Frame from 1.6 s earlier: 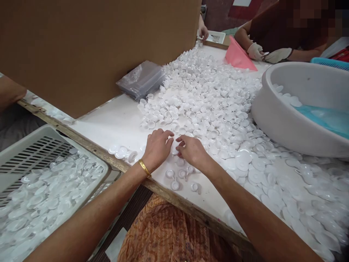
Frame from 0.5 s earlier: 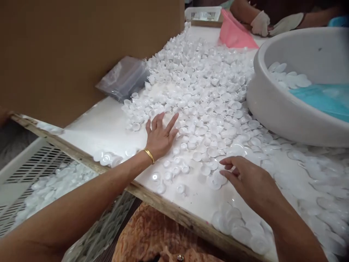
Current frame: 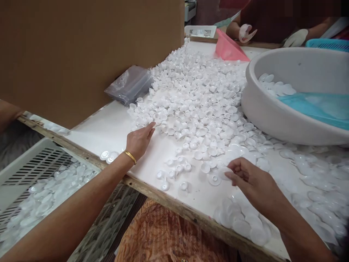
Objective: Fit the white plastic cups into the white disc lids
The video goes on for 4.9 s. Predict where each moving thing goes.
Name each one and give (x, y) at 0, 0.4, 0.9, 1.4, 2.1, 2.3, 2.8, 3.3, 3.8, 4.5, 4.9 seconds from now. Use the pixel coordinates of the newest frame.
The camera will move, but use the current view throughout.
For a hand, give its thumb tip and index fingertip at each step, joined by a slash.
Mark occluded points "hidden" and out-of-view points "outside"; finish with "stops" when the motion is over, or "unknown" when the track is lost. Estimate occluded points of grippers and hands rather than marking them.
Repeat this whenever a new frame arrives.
white disc lid: (225, 173) (186, 147) (166, 148) (167, 144) hidden hidden hidden hidden hidden hidden hidden
white disc lid: hidden hidden hidden hidden hidden hidden hidden hidden (216, 175) (173, 149) (166, 149)
left hand: (153, 130)/(154, 125) (175, 151)/(179, 149) (154, 150)/(159, 146) (162, 136)/(167, 133) (165, 139)/(170, 133) (168, 140)/(176, 128) (168, 138)/(175, 127) (142, 131)/(143, 128) (165, 145)/(168, 143) (163, 150)/(166, 146) (158, 146)/(163, 144)
right hand: (225, 172)/(227, 173) (190, 147)/(186, 143) (172, 146)/(168, 143) (167, 148)/(166, 147) (167, 152)/(165, 149) unknown

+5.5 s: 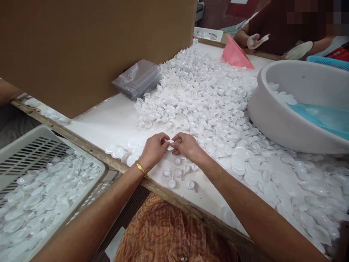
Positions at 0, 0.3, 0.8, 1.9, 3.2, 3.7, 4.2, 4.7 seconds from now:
white disc lid: (170, 143) (169, 145) (170, 144) hidden (165, 150) (167, 150) (164, 157) (172, 160)
left hand: (169, 142)/(170, 142) (170, 142)/(170, 143) (168, 134)/(169, 131) (188, 127)/(191, 115) (151, 112)/(156, 105) (149, 114)/(154, 106) (148, 120)/(155, 112) (159, 121)/(166, 112)
right hand: (171, 144)/(172, 141) (170, 142)/(171, 143) (172, 141)/(173, 144) (181, 147)/(179, 144) (169, 155)/(162, 146) (168, 154)/(169, 143) (169, 160)/(165, 164) (175, 164)/(169, 165)

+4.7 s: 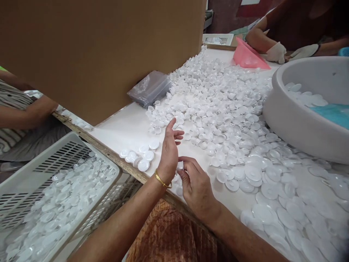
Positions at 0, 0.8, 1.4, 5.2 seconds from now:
left hand: (168, 128)/(175, 119) (179, 156)/(184, 151) (190, 166)/(193, 157) unknown
right hand: (183, 170)/(177, 171) (182, 161)/(180, 157) (269, 221)/(261, 202) unknown

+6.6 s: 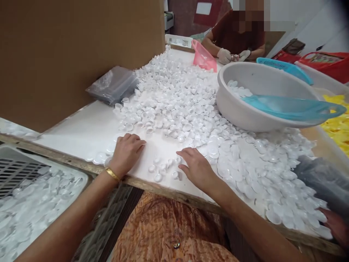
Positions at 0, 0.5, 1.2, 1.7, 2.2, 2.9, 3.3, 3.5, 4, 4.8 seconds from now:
white disc lid: hidden (208, 159) (207, 156) (164, 156) (158, 154) (155, 156) (154, 156) (154, 155) stops
left hand: (143, 146)/(145, 145) (190, 163)/(193, 156) (196, 160)/(190, 164) (157, 159)/(158, 154) (155, 155)/(155, 154) (153, 157)/(151, 159) (149, 144)/(150, 144) (158, 136)/(159, 130) (153, 156)/(151, 152) (153, 152)/(154, 150)
right hand: (183, 165)/(178, 154) (206, 161)/(203, 157) (211, 155)/(208, 157) (169, 153)/(165, 151) (160, 152)/(159, 152) (156, 157)/(153, 154) (159, 154)/(156, 150) (163, 154)/(158, 151) (161, 154)/(159, 150) (159, 157)/(156, 157)

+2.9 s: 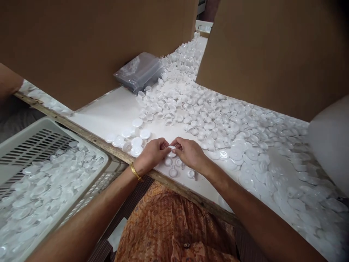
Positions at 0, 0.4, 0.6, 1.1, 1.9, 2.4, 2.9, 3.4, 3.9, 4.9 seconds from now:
left hand: (171, 149)/(169, 151) (169, 136)/(170, 136) (179, 129)/(180, 123) (170, 149)/(169, 145) (172, 144)/(172, 143) (173, 147)/(173, 144) (173, 146)/(173, 142) (181, 128)/(188, 117) (188, 146)/(187, 142) (222, 171)/(221, 166)
right hand: (173, 150)/(171, 147) (177, 148)/(175, 144) (181, 148)/(176, 144) (178, 148)/(177, 144) (177, 150)/(174, 150) (180, 155)/(172, 149) (181, 157)/(173, 149) (187, 164)/(181, 158) (237, 178)/(233, 179) (229, 169)/(226, 169)

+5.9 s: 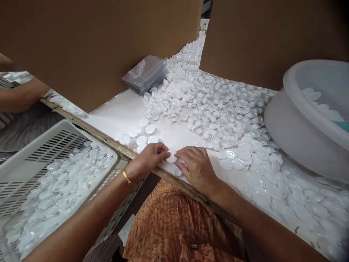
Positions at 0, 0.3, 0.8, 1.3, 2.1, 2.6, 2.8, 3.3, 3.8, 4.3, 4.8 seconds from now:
white disc lid: (172, 156) (171, 156) (168, 157) (165, 163) hidden hidden hidden hidden hidden hidden hidden
white disc lid: hidden hidden hidden hidden (226, 177) (182, 146) (182, 147) (181, 149) hidden hidden hidden
left hand: (174, 154)/(169, 157) (172, 153)/(168, 155) (171, 155)/(167, 156) (172, 155)/(168, 152) (195, 156)/(195, 152) (180, 146)/(179, 150) (180, 147)/(177, 150) (180, 147)/(176, 151) (179, 149)/(175, 150) (179, 147)/(173, 152) (171, 137)/(172, 131)
right hand: (178, 162)/(175, 157) (179, 160)/(174, 156) (178, 169)/(171, 158) (172, 170)/(170, 167) (224, 178)/(224, 175) (185, 147)/(183, 142) (185, 146)/(183, 144) (187, 156)/(181, 151) (189, 159)/(180, 151) (189, 161)/(179, 151) (225, 161)/(225, 151)

